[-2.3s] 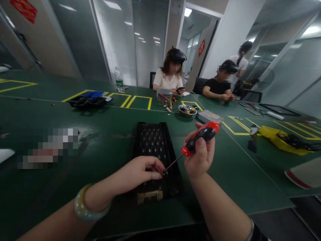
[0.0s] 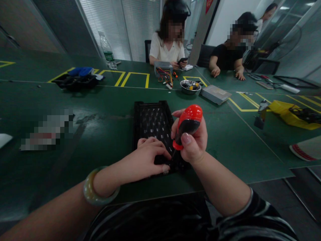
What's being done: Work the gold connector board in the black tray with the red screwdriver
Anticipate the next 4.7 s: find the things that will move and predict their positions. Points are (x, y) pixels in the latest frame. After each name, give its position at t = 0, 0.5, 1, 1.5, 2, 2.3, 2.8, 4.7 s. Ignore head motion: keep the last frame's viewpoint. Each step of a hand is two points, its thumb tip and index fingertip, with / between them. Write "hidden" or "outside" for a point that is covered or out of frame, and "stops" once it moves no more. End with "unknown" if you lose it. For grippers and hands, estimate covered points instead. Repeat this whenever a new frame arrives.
red and black screwdriver: (184, 134) (185, 134) (183, 134) (185, 134) (183, 136) (182, 135) (171, 128) (171, 125)
left hand: (170, 169)/(170, 162) (171, 168)/(170, 164) (171, 167)/(170, 165) (170, 167)/(169, 165) (168, 158)/(169, 150) (139, 131)/(136, 127) (134, 125)/(134, 126) (163, 162)/(162, 159)
right hand: (181, 138)/(176, 116) (184, 139)/(182, 118) (182, 139)/(177, 119) (186, 137)/(176, 119) (174, 145)/(173, 134) (174, 145)/(170, 122) (166, 138)/(170, 103) (158, 135)/(168, 94)

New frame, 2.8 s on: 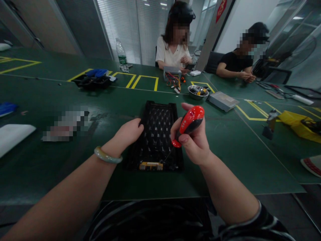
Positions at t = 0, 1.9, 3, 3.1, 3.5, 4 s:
red and black screwdriver: (183, 132) (182, 128) (175, 121) (171, 126) (164, 137) (165, 136)
left hand: (143, 125)/(142, 127) (170, 164)/(169, 161) (164, 140)/(159, 145) (162, 136)/(157, 142) (149, 124)/(148, 116) (145, 124)/(146, 117)
right hand: (178, 141)/(184, 108) (170, 137)/(181, 100) (174, 125)/(173, 115) (173, 130)/(165, 121) (174, 136)/(161, 136) (175, 129)/(178, 126)

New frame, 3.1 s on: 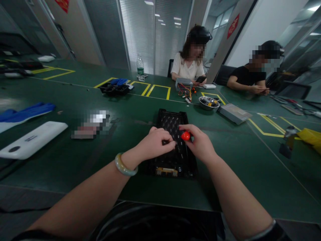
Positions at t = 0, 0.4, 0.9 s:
red and black screwdriver: (185, 135) (176, 145) (176, 143)
left hand: (176, 144)/(170, 149) (163, 131)/(162, 123) (158, 131)/(159, 124)
right hand: (186, 138)/(179, 130) (185, 144)/(173, 143) (186, 138)/(188, 135)

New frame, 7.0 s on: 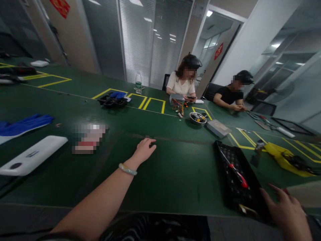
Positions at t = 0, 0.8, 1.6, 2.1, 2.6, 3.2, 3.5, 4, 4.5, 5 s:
red and black screwdriver: (236, 173) (236, 173) (236, 172) (190, 158) (168, 149) (169, 150) (168, 148) (177, 144) (180, 140) (182, 139)
black plastic tray: (239, 177) (239, 175) (239, 177) (192, 162) (170, 153) stops
gold connector board: (248, 211) hidden (239, 189) (191, 174) (171, 164) stops
left hand: (156, 146)/(155, 141) (155, 146)/(155, 142) (155, 146)/(155, 142) (156, 142)/(157, 140) (159, 141)/(156, 136) (158, 146)/(156, 136) (157, 146)/(156, 136) (157, 146)/(155, 135) (157, 145)/(155, 135) (168, 159)/(169, 155)
right hand: (261, 192)/(260, 190) (247, 204)/(249, 210) (249, 179)/(251, 179) (205, 164)/(207, 162) (182, 153)/(185, 150) (185, 149)/(185, 153) (169, 151)/(173, 142) (181, 143)/(176, 137) (184, 141)/(180, 134) (186, 140)/(182, 133)

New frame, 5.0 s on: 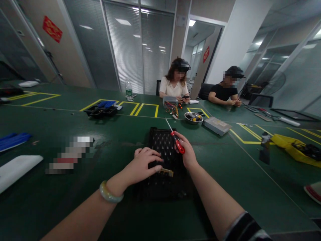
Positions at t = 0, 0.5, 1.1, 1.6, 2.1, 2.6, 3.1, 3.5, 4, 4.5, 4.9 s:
red and black screwdriver: (177, 141) (176, 140) (177, 140) (168, 142) (166, 145) (171, 142) (169, 143) (166, 148) (176, 138) (162, 162) (158, 171)
gold connector board: (166, 172) (165, 166) (164, 158) (161, 155) (161, 160) (165, 190) (166, 188) (163, 194) (164, 194) (160, 194) (160, 194)
left hand: (161, 166)/(163, 161) (160, 171)/(163, 165) (158, 161)/(162, 156) (158, 157)/(160, 155) (159, 160)/(158, 161) (158, 187)/(158, 189) (159, 188)/(157, 192) (156, 190)/(155, 194) (157, 190)/(156, 195) (151, 170)/(148, 175) (149, 172)/(146, 178)
right hand: (180, 141)/(175, 133) (180, 141)/(174, 133) (181, 140)/(176, 133) (165, 152)/(166, 135) (165, 157)/(162, 141) (171, 149)/(169, 137) (169, 150)/(167, 139) (166, 156)/(161, 144) (175, 145)/(169, 144) (165, 184)/(163, 181) (160, 189)/(161, 189)

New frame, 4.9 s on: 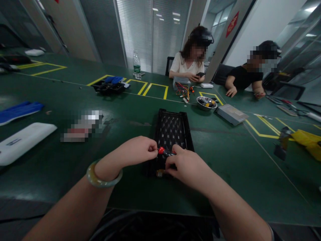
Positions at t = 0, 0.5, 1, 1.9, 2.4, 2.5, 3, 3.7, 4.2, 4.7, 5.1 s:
red and black screwdriver: (166, 153) (170, 144) (196, 127) (195, 133) (194, 134) (195, 134) (193, 135) (194, 133) (189, 140) (186, 142) (186, 142)
left hand: (158, 152)/(154, 157) (159, 151)/(157, 155) (163, 153)/(163, 154) (158, 168)/(163, 167) (155, 169)/(162, 168) (155, 170)/(162, 167) (158, 168)/(160, 169) (158, 168)/(159, 169) (159, 164)/(158, 166) (158, 167)/(158, 169) (158, 167)/(158, 169)
right hand: (168, 169)/(169, 169) (170, 155)/(168, 155) (186, 130)/(193, 117) (197, 127)/(192, 126) (196, 128)/(191, 128) (197, 127)/(191, 128) (195, 128)/(190, 128) (197, 126)/(191, 127) (194, 130)/(184, 136) (189, 133)/(182, 138) (189, 133)/(182, 138)

